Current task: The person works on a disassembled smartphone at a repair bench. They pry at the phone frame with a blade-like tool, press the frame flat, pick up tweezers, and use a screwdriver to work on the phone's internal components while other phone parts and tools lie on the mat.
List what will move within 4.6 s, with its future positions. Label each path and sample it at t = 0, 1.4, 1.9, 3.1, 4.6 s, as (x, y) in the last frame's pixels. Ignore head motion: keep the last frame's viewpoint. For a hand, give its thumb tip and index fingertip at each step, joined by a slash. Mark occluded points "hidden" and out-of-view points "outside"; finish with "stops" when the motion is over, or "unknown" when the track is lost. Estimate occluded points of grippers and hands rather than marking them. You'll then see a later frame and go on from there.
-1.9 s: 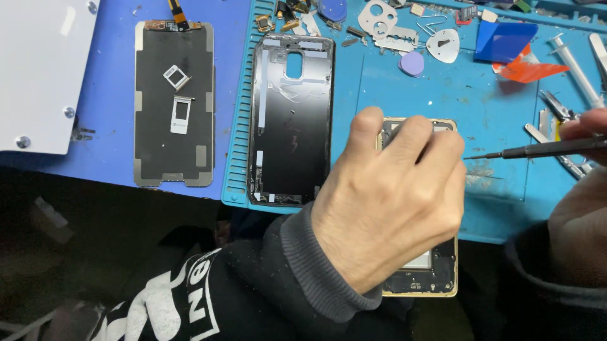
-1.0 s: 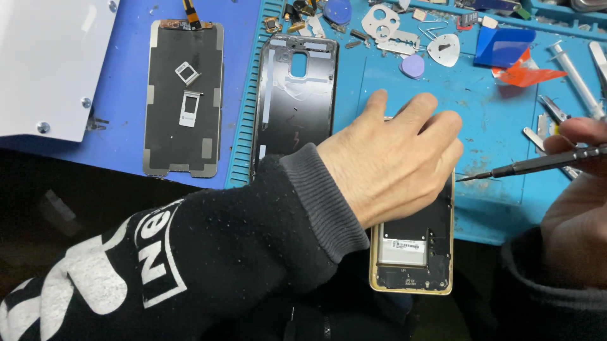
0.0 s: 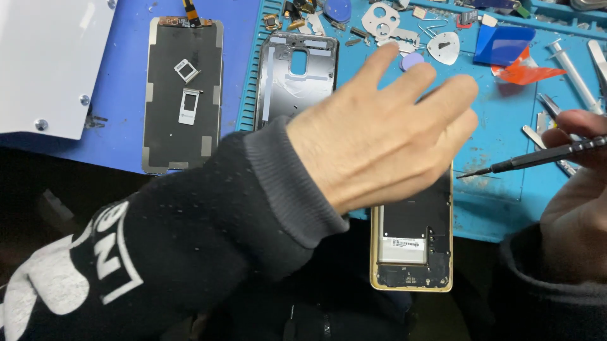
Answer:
black precision screwdriver: (539, 158) (546, 159) (544, 160) (528, 162) (519, 167)
left hand: (446, 115)/(431, 123) (433, 133)/(424, 132) (282, 63)/(278, 61) (391, 194)/(394, 191) (504, 183)/(490, 164)
right hand: outside/(588, 119) outside/(592, 122) outside/(583, 117) (589, 144)/(570, 130) (560, 176)/(546, 140)

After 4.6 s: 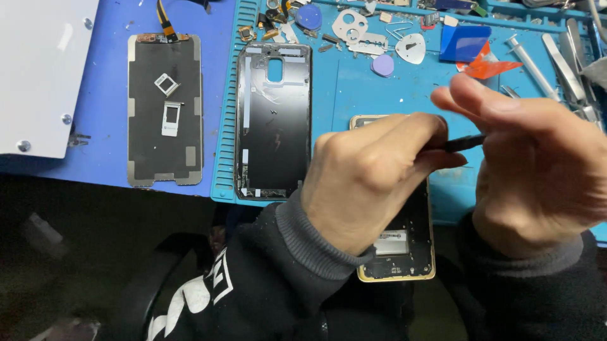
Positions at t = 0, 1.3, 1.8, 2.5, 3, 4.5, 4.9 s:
black precision screwdriver: (469, 142) (454, 147) (455, 140) (460, 136) (462, 145) (512, 152) (513, 147)
left hand: (455, 157)/(439, 140) (396, 147)/(393, 157) (395, 142)/(393, 153) (397, 142)/(395, 153) (399, 144)/(397, 159) (424, 138)/(406, 147) (250, 84)/(239, 76)
right hand: (503, 147)/(490, 116) (467, 134)/(508, 106) (490, 122)/(508, 88) (510, 123)/(520, 79) (484, 122)/(533, 102) (591, 134)/(569, 96) (586, 131)/(570, 89)

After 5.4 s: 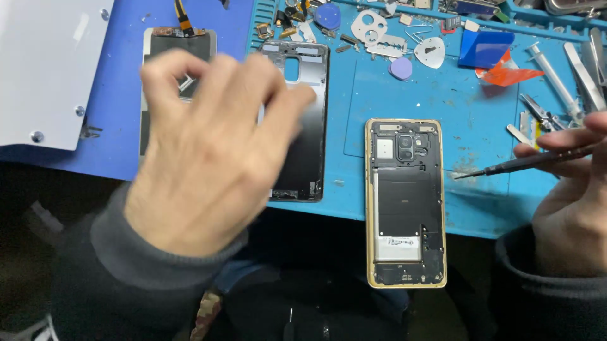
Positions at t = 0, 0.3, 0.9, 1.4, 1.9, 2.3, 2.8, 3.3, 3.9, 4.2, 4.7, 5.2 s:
black precision screwdriver: (533, 161) (457, 150) (399, 145) (394, 149) (396, 146) (402, 145) (408, 153) (418, 156) (412, 147) (408, 144) (415, 146) (504, 144)
left hand: (281, 107)/(304, 85) (316, 158)/(328, 156) (363, 169)/(373, 131) (410, 179)/(383, 139) (383, 172)/(377, 125) (401, 163)/(362, 147) (326, 152)/(348, 144) (345, 158)/(354, 155) (358, 156)/(354, 158) (363, 158)/(354, 159) (363, 153)/(353, 162) (355, 151)/(350, 170)
right hand: outside/(593, 111) (483, 132)/(547, 97) (411, 146)/(444, 121) (412, 135)/(453, 120) (380, 171)/(400, 110) (391, 149)/(405, 101) (404, 139)/(449, 117) (421, 129)/(459, 126) (418, 151)/(444, 102) (431, 131)/(429, 87) (430, 120)/(468, 82) (584, 137)/(568, 94)

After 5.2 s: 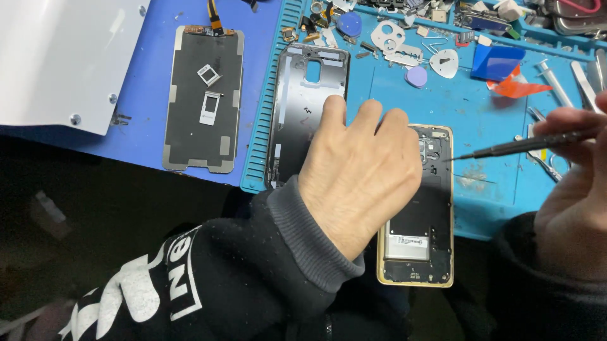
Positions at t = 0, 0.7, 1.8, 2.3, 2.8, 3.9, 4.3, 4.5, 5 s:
black precision screwdriver: (531, 144) (536, 158) (540, 155) (542, 156) (544, 162) (541, 121) (542, 115) (579, 107) (525, 123)
left hand: (384, 143)/(379, 161) (272, 94)/(284, 77) unknown
right hand: outside/(598, 98) outside/(599, 113) outside/(601, 110) outside/(605, 114) outside/(604, 131) (576, 94)/outside (561, 116)/(601, 72) (540, 106)/outside (550, 100)/(583, 67)

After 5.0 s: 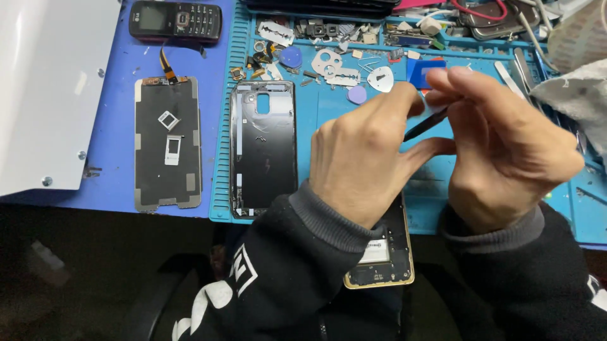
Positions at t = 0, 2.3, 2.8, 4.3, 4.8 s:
black precision screwdriver: (429, 123) (474, 105) (451, 103) (466, 86) (475, 92)
left hand: (447, 143)/(415, 103) (462, 122)/(460, 94) (462, 130)/(456, 96) (402, 115)/(400, 114) (405, 114)/(402, 116)
right hand: (445, 100)/(454, 72) (490, 126)/(518, 29) (472, 92)/(472, 49) (490, 82)/(492, 12) (477, 92)/(539, 25)

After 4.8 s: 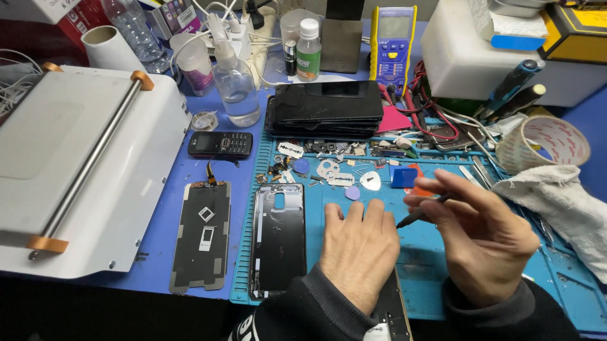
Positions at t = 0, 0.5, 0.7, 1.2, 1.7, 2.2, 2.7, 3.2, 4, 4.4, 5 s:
black precision screwdriver: (420, 213) (442, 211) (433, 218) (418, 226) (420, 230) (375, 228) (369, 233) (368, 233) (362, 224) (366, 219) (370, 223)
left hand: (383, 227)/(381, 228) (384, 229)/(377, 231) (375, 234)/(370, 233) (244, 227)/(242, 228) (277, 252)/(279, 238) (316, 254)/(322, 250) (328, 252)/(339, 231) (369, 245)/(353, 234) (351, 242)/(347, 216) (350, 234)/(351, 229) (353, 236)/(352, 232)
right hand: (423, 212)/(443, 175) (448, 203)/(484, 164) (447, 203)/(485, 165) (444, 199)/(435, 181) (442, 206)/(433, 196) (379, 212)/(395, 192) (382, 222)/(389, 207) (378, 216)/(395, 213) (374, 214)/(362, 190) (377, 216)/(363, 188) (380, 219)/(372, 190)

